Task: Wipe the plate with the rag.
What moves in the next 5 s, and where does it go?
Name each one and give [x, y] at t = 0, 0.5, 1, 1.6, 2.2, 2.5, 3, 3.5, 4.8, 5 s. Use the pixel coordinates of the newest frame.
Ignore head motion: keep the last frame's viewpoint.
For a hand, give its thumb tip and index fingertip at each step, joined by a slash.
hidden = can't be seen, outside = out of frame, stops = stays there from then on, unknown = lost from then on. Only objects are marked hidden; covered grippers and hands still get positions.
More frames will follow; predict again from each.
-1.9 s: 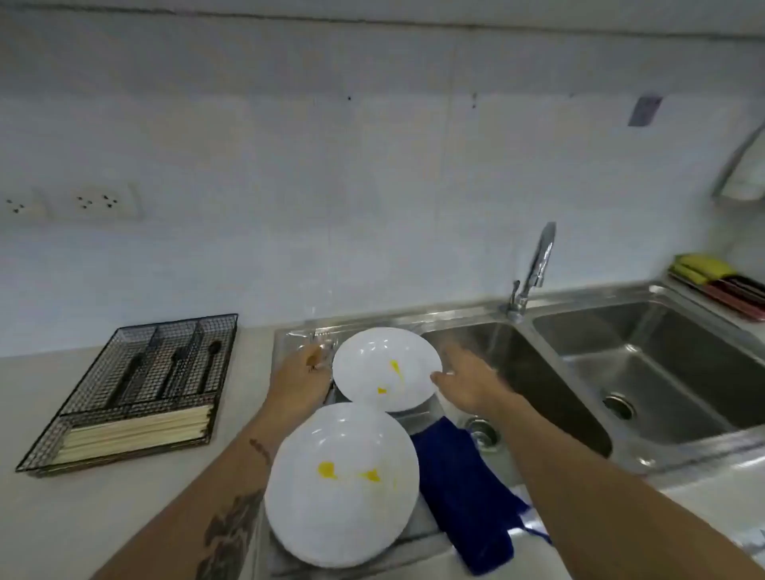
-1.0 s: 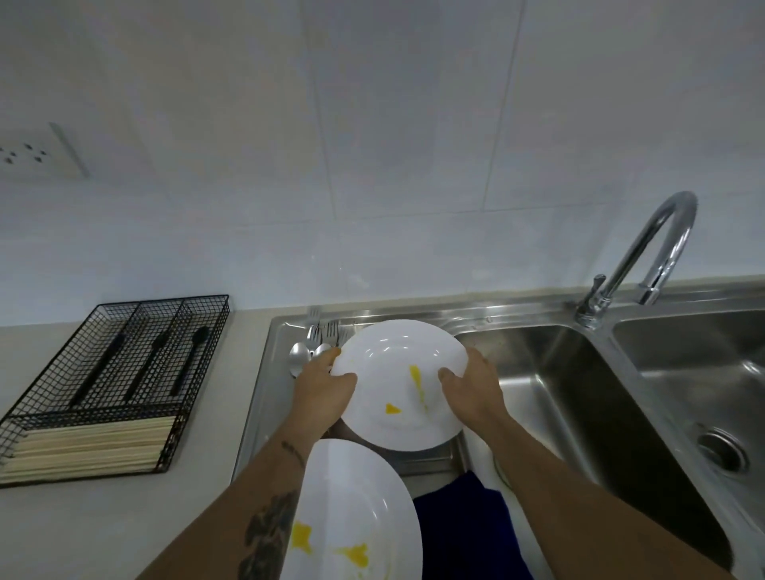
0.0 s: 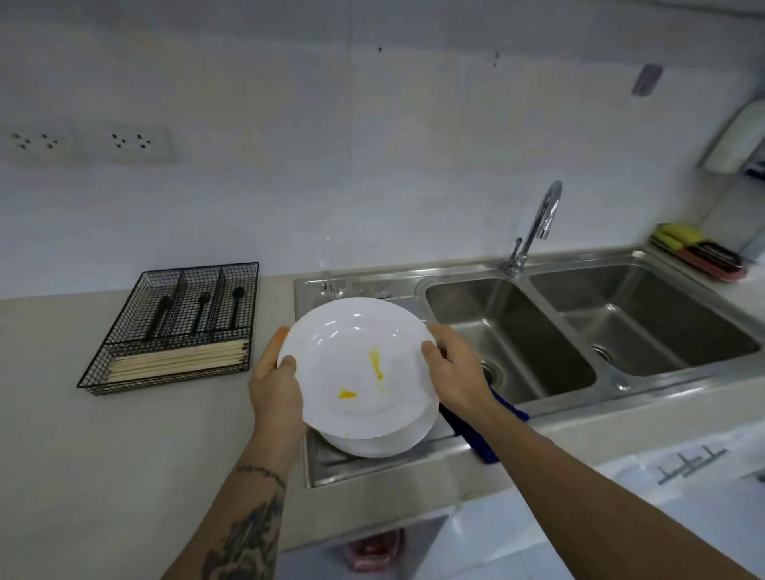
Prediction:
white plate: [360, 367] [367, 391] [374, 399] [369, 397] [335, 400] [324, 392] [309, 379] [350, 405] [323, 396] [313, 420]
dark blue rag: [484, 433] [468, 399] [476, 414] [401, 370] [373, 354] [332, 417] [352, 392] [343, 356] [372, 345] [354, 349]
left hand: [293, 364]/[288, 329] [296, 393]/[292, 362] [301, 401]/[298, 372] [300, 387]/[304, 355] [260, 388]/[264, 355] [243, 381]/[242, 349] [225, 370]/[222, 340] [274, 367]/[275, 333] [242, 367]/[247, 321] [256, 341]/[275, 301]
right hand: [428, 343]/[419, 331] [446, 408]/[458, 368] [485, 398]/[479, 371] [400, 409]/[390, 369] [346, 392]/[348, 344] [308, 460]/[293, 412] [356, 428]/[333, 405] [322, 397]/[301, 339] [376, 375]/[347, 325] [369, 381]/[330, 332]

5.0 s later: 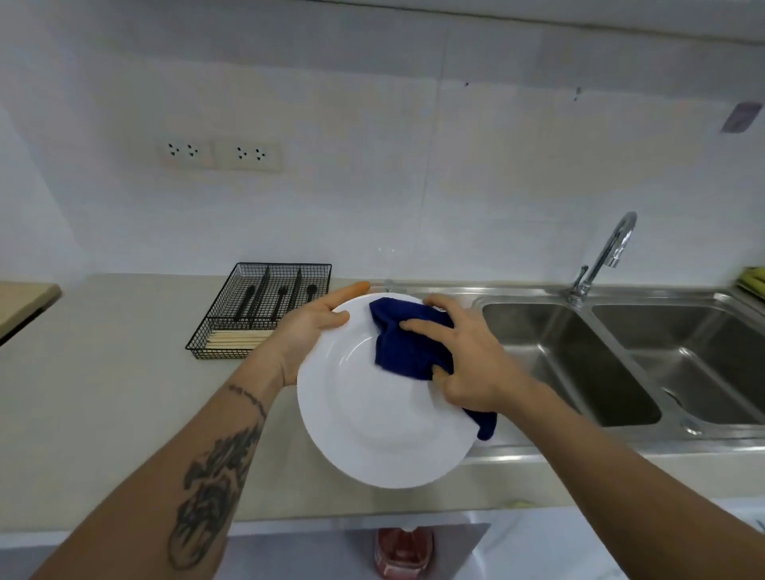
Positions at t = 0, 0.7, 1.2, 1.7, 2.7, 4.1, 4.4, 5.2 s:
white plate: [388, 390] [406, 354] [381, 351] [385, 355] [374, 350] [297, 393] [299, 406] [285, 361]
dark blue rag: [416, 347] [377, 383] [394, 347] [348, 385] [375, 323] [352, 394] [357, 411] [325, 410]
left hand: [347, 318]/[366, 288] [342, 310]/[349, 288] [314, 312]/[318, 287] [317, 314]/[321, 291] [303, 314]/[308, 291] [232, 369]/[235, 341] [237, 374]/[243, 345] [216, 349]/[215, 323]
right hand: [437, 367]/[408, 320] [363, 386]/[356, 345] [374, 366]/[373, 320] [327, 387]/[326, 340] [354, 333]/[359, 285] [359, 372]/[356, 323] [360, 388]/[358, 342] [325, 403]/[306, 359]

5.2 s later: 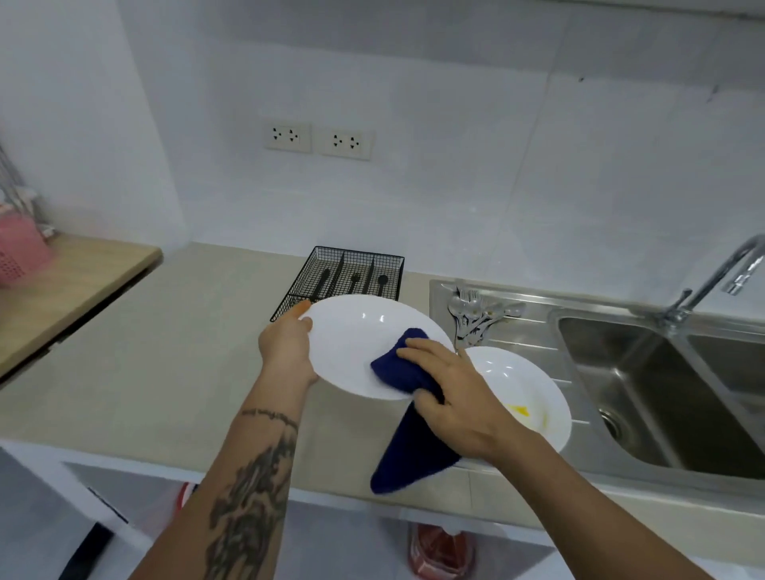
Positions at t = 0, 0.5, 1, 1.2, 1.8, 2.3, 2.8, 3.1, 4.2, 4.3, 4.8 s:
white plate: [375, 347] [390, 334] [424, 333] [407, 327] [425, 356] [420, 332] [430, 323] [420, 336] [383, 329] [374, 340] [372, 387]
dark blue rag: [416, 401] [449, 357] [429, 291] [473, 321] [469, 360] [472, 358] [422, 318] [454, 349] [420, 347] [411, 356] [431, 407]
left hand: [310, 326]/[309, 301] [341, 311]/[357, 287] [369, 277]/[380, 244] [336, 278]/[337, 242] [356, 314]/[367, 273] [351, 285]/[363, 261] [358, 290]/[369, 262] [346, 291]/[358, 264] [355, 286]/[360, 268] [347, 294]/[344, 272] [315, 369]/[311, 329]
right hand: [418, 394]/[399, 348] [451, 349]/[431, 324] [420, 340]/[408, 266] [471, 347]/[481, 274] [467, 305]/[474, 257] [483, 326]/[498, 279] [407, 357]/[386, 303] [462, 321]/[464, 274] [436, 333]/[416, 293] [425, 350]/[402, 308] [420, 366]/[406, 331]

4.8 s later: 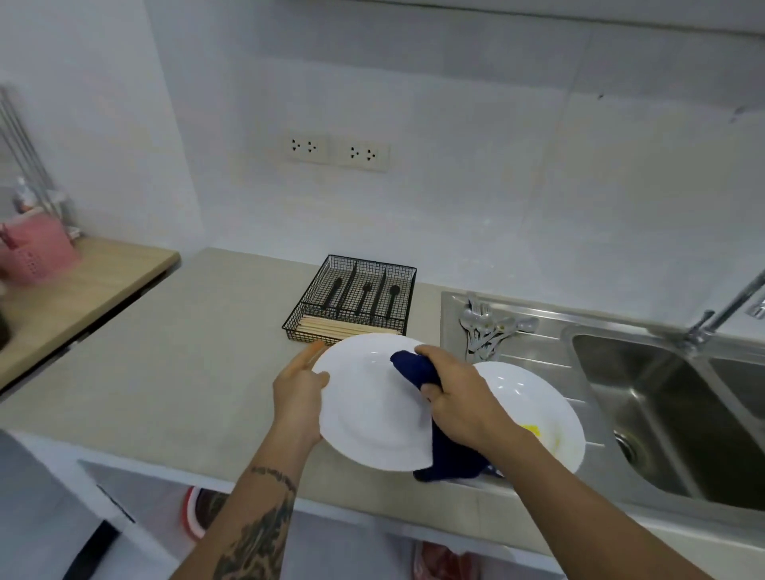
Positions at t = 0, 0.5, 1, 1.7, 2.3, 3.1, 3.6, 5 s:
white plate: [380, 402] [376, 428] [349, 432] [342, 437] stops
white plate: [524, 419] [524, 419] [524, 419] [524, 419] [542, 419] [530, 408] [520, 396] [524, 364]
dark blue rag: [440, 425] [412, 428] [448, 462] [554, 444] [622, 452] [609, 435] [516, 393] [491, 340]
left hand: [324, 382]/[321, 341] [315, 396]/[317, 366] [285, 415]/[290, 394] [400, 390]/[408, 370] [476, 419]/[455, 381] [461, 399]/[443, 369] [458, 370]/[452, 344] [449, 324]/[456, 293]
right hand: [429, 382]/[416, 346] [402, 450]/[385, 393] [454, 445]/[429, 400] [569, 425]/[536, 383] [623, 429]/[588, 403] [607, 417]/[571, 387] [506, 408]/[491, 367] [477, 342]/[484, 293]

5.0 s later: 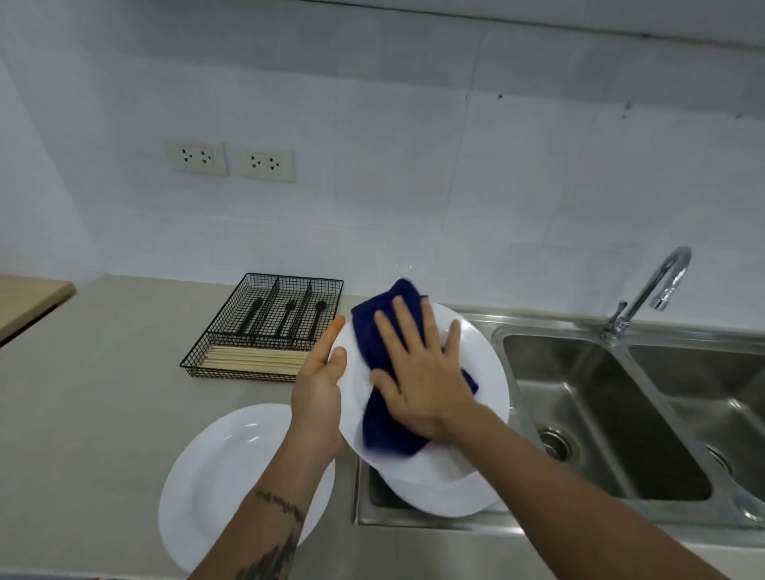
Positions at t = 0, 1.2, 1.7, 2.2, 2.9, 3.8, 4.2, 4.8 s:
white plate: [421, 392] [411, 383] [366, 367] [409, 393] [415, 439] [426, 391] [395, 359] [395, 356]
dark blue rag: [392, 365] [368, 423] [392, 403] [384, 371] [417, 403] [440, 382] [435, 383] [395, 403]
left hand: [344, 352]/[348, 317] [336, 339]/[350, 308] [292, 330]/[298, 295] [330, 348]/[339, 312] [363, 352]/[390, 335] [358, 344]/[368, 319] [323, 322]/[329, 295] [317, 316]/[321, 291]
right hand: [376, 369]/[383, 313] [355, 410]/[355, 349] [403, 382]/[409, 337] [382, 350]/[392, 297] [422, 355]/[425, 306] [406, 372]/[406, 321] [408, 380]/[407, 326] [370, 414]/[361, 354]

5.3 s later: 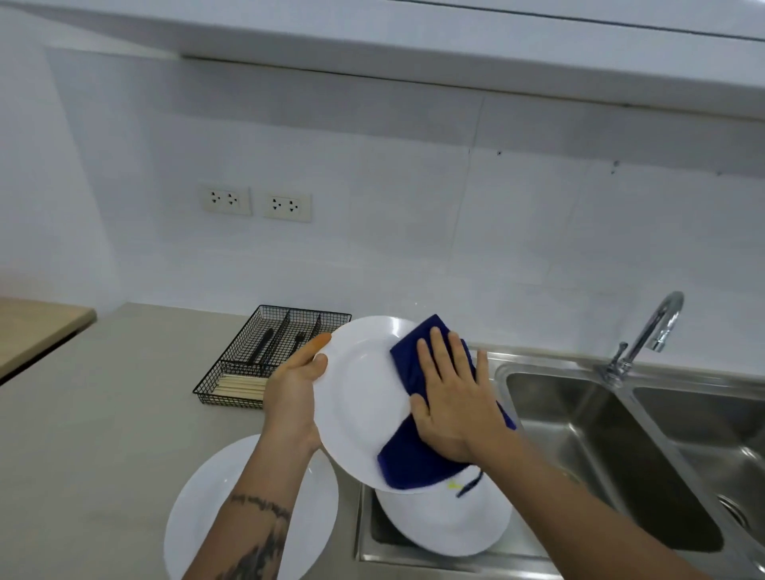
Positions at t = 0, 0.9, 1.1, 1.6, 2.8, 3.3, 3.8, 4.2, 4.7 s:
white plate: [398, 404] [387, 362] [401, 375] [423, 403] [444, 396] [455, 406] [458, 403] [459, 381] [468, 392]
dark blue rag: [428, 407] [442, 401] [452, 376] [448, 401] [471, 414] [439, 394] [451, 391] [491, 394] [502, 405]
left hand: [326, 362]/[331, 339] [346, 340]/[360, 307] [355, 324]/[365, 285] [365, 344]/[371, 315] [377, 345]/[389, 316] [396, 352]/[409, 317] [392, 356]/[402, 323] [385, 342]/[405, 318] [405, 324]/[423, 307]
right hand: [417, 391]/[425, 339] [446, 382]/[429, 354] [462, 354]/[453, 307] [466, 386]/[470, 330] [489, 396]/[505, 349] [450, 378]/[452, 329] [446, 379]/[445, 325] [514, 360]/[514, 313] [526, 372]/[529, 320]

